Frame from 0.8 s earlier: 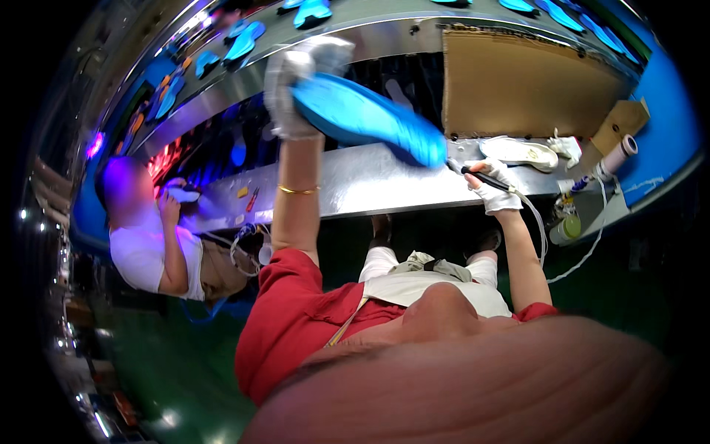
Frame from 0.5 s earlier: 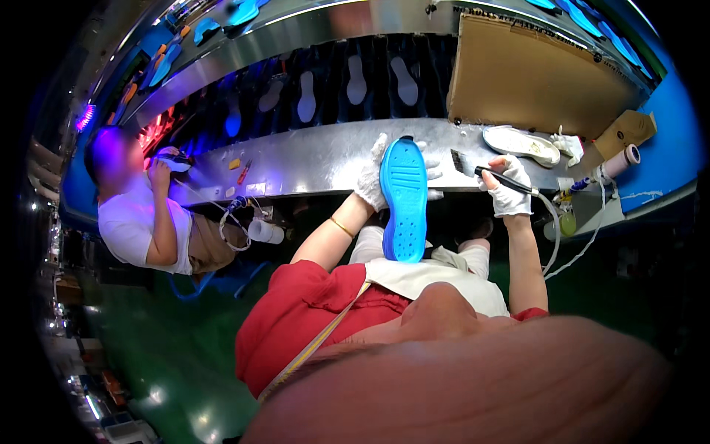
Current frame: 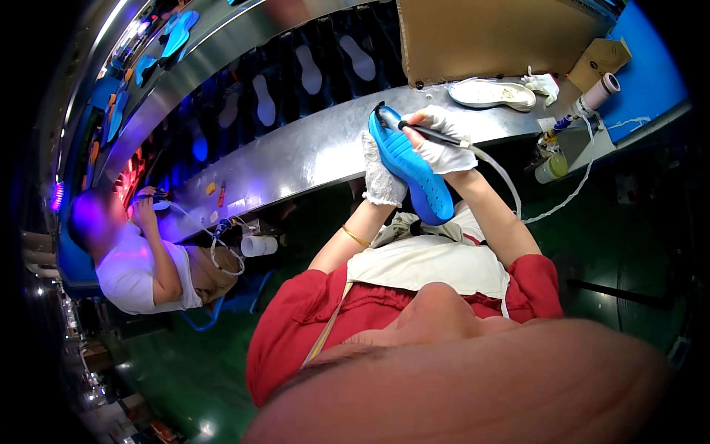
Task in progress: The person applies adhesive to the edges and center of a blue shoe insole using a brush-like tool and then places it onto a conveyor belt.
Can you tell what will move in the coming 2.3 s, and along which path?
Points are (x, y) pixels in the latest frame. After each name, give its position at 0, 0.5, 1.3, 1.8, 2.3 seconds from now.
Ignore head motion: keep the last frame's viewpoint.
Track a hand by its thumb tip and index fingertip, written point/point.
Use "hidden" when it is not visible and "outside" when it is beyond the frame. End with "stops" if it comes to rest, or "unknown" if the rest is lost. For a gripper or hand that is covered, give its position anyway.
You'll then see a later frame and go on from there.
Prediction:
blue shoe insole: (412, 169) (395, 172) (389, 141) (351, 117) (355, 102)
black glue brush with hose: (424, 131) (421, 156) (434, 164) (428, 159) (435, 150)
left hand: (357, 134)/(394, 118) (347, 136)/(388, 127) (351, 140)/(399, 130) (313, 131)/(371, 92) (306, 124)/(375, 81)
right hand: (408, 133)/(411, 125) (401, 163)/(400, 150) (421, 166)/(422, 163) (416, 159)/(413, 156) (423, 156)/(423, 150)

